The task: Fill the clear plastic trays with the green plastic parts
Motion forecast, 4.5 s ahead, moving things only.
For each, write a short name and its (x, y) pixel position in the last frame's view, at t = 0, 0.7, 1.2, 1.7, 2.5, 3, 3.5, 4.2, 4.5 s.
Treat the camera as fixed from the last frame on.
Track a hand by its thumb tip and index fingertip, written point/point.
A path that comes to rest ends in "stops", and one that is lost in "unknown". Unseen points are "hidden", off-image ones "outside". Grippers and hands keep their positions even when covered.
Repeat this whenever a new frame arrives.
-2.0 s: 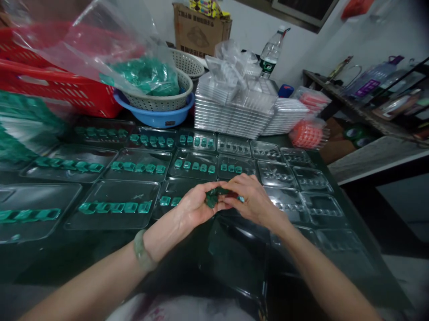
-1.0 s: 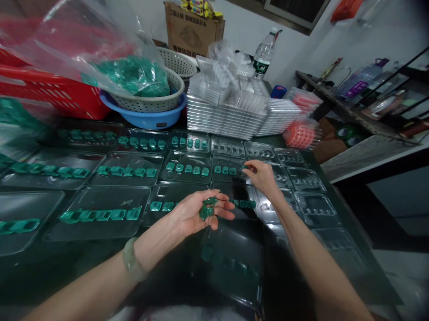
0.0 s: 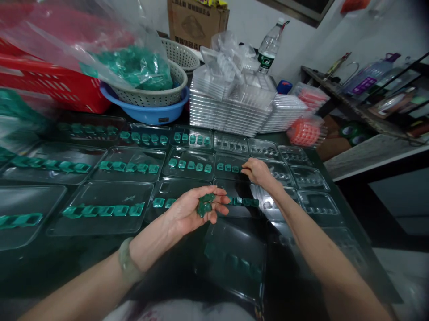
handful of green plastic parts: (206, 204) (217, 210) (211, 216) (216, 205) (220, 214) (205, 212) (204, 211) (218, 201) (230, 192)
green plastic part: hidden (219, 201) (228, 202) (228, 200) (246, 189) (250, 169) (250, 169) (255, 167) (248, 177)
left hand: (216, 188)/(225, 192) (221, 187)/(232, 197) (229, 201)/(230, 208) (226, 204)/(232, 209) (231, 199)/(236, 203) (220, 197)/(226, 194) (218, 195)/(224, 195) (234, 189)/(237, 184) (245, 180)/(246, 179)
right hand: (242, 169)/(241, 170) (225, 207)/(217, 198) (233, 202)/(230, 200) (232, 201)/(230, 201) (251, 191)/(248, 184) (252, 169)/(248, 166) (252, 169)/(250, 166) (256, 170)/(254, 166) (252, 181)/(249, 174)

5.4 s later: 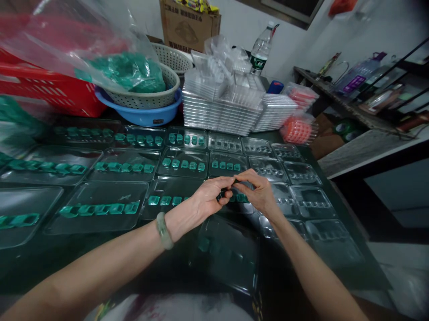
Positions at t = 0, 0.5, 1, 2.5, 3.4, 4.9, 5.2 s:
handful of green plastic parts: (222, 193) (209, 190) (203, 195) (190, 197) (172, 190) hidden hidden
green plastic part: (234, 181) (246, 166) (244, 166) (239, 170) stops
green plastic part: hidden hidden hidden (206, 182) (213, 144) (204, 143) (204, 143)
left hand: (233, 181)/(233, 180) (221, 177)/(225, 178) (214, 184)/(218, 184) (205, 184)/(206, 185) (183, 173)/(188, 175) (196, 183)/(201, 174) (197, 180)/(198, 178)
right hand: (237, 184)/(233, 179) (249, 168)/(247, 164) (246, 168)/(242, 165) (212, 184)/(207, 181) (213, 141)/(213, 142) (204, 181)/(196, 179) (203, 180)/(197, 177)

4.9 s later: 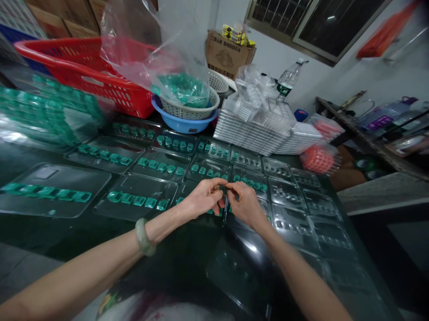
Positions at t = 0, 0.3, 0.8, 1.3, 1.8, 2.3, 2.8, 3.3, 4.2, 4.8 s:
green plastic part: (225, 188) (226, 188) (229, 187) (227, 194) (229, 195) (226, 187) (225, 188) (235, 194) (226, 202) (252, 165)
left hand: (227, 193)/(230, 185) (230, 190)/(228, 188) (231, 191)/(226, 187) (227, 193)/(225, 191) (230, 198)/(226, 195) (222, 192)/(221, 192) (218, 196)/(218, 196) (218, 200)/(223, 190) (225, 203)/(220, 205) (219, 199)/(224, 191)
right hand: (231, 192)/(223, 188) (232, 190)/(225, 186) (233, 191)/(229, 186) (235, 194)/(229, 188) (236, 194)/(231, 191) (235, 184)/(230, 181) (240, 182)/(233, 177) (237, 193)/(236, 195) (230, 201)/(228, 202) (252, 167)/(252, 165)

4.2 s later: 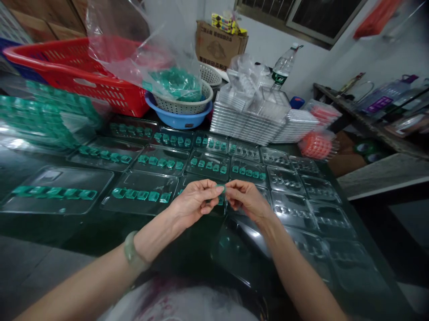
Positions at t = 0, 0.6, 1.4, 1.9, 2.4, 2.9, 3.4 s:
green plastic part: (224, 190) (249, 155) (239, 150) stops
green plastic part: (214, 187) (214, 186) (207, 178) (212, 183) (221, 184) (247, 150) (242, 151)
left hand: (222, 190)/(219, 192) (217, 188)/(222, 180) (207, 177)/(213, 170) (211, 179)/(217, 175) (220, 181)/(221, 184) (233, 148)/(235, 149) (237, 149)/(238, 152)
right hand: (228, 189)/(227, 191) (249, 157)/(249, 155) (240, 150)/(241, 150) (214, 188)/(211, 186) (224, 185)/(220, 178) (248, 150)/(248, 148) (245, 150)/(244, 150)

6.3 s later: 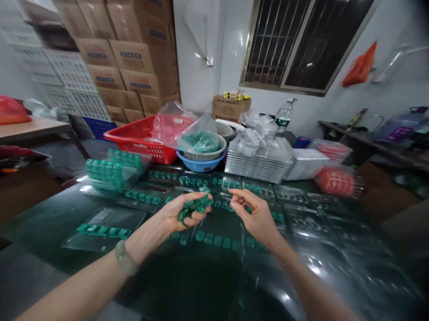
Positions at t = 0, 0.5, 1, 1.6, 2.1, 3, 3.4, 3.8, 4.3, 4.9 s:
handful of green plastic parts: (196, 206) (228, 237) (232, 245) (230, 241) (229, 242) (226, 241) (220, 240) (224, 232) (227, 235) (229, 239)
green plastic part: hidden (241, 219) (246, 228) (245, 227) (246, 228) (271, 188) (266, 188) stops
green plastic part: hidden hidden hidden hidden hidden hidden hidden hidden (237, 222) (247, 219)
left hand: (204, 195)/(208, 199) (246, 225)/(243, 226) (250, 233)/(248, 238) (243, 231)/(243, 236) (242, 229)/(245, 238) (235, 226)/(240, 233) (229, 226)/(236, 230) (231, 220)/(237, 219) (236, 221)/(241, 220) (239, 222)/(239, 225)
right hand: (237, 203)/(231, 193) (244, 222)/(243, 216) (249, 226)/(246, 227) (252, 228)/(246, 224) (252, 234)/(248, 224) (272, 190)/(271, 188) (268, 188)/(267, 187) (267, 190)/(267, 189) (239, 228)/(236, 223) (253, 219)/(250, 225)

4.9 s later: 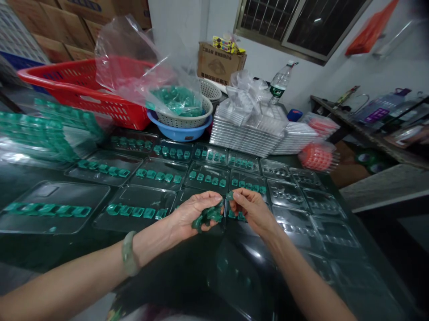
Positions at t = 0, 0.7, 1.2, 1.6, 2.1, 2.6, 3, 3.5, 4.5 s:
handful of green plastic parts: (208, 216) (210, 216) (208, 208) (198, 208) (205, 207) (214, 213) (217, 219) (214, 224) (213, 231)
green plastic part: (229, 195) (229, 195) (250, 174) (256, 163) (254, 166) (257, 168) stops
green plastic part: hidden hidden hidden hidden hidden (229, 200) (230, 206) (230, 211) (231, 214)
left hand: (220, 199)/(220, 201) (222, 201)/(228, 194) (219, 194)/(224, 193) (208, 194)/(212, 195) (214, 194)/(219, 191) (224, 199)/(225, 197) (229, 204)/(231, 200) (230, 208)/(228, 208) (229, 214)/(228, 216)
right hand: (236, 195)/(232, 200) (233, 198)/(229, 193) (252, 176)/(249, 173) (258, 164)/(256, 161) (257, 166)/(254, 164) (233, 207)/(229, 201) (233, 213)/(231, 209) (231, 218)/(233, 215) (235, 215)/(237, 209)

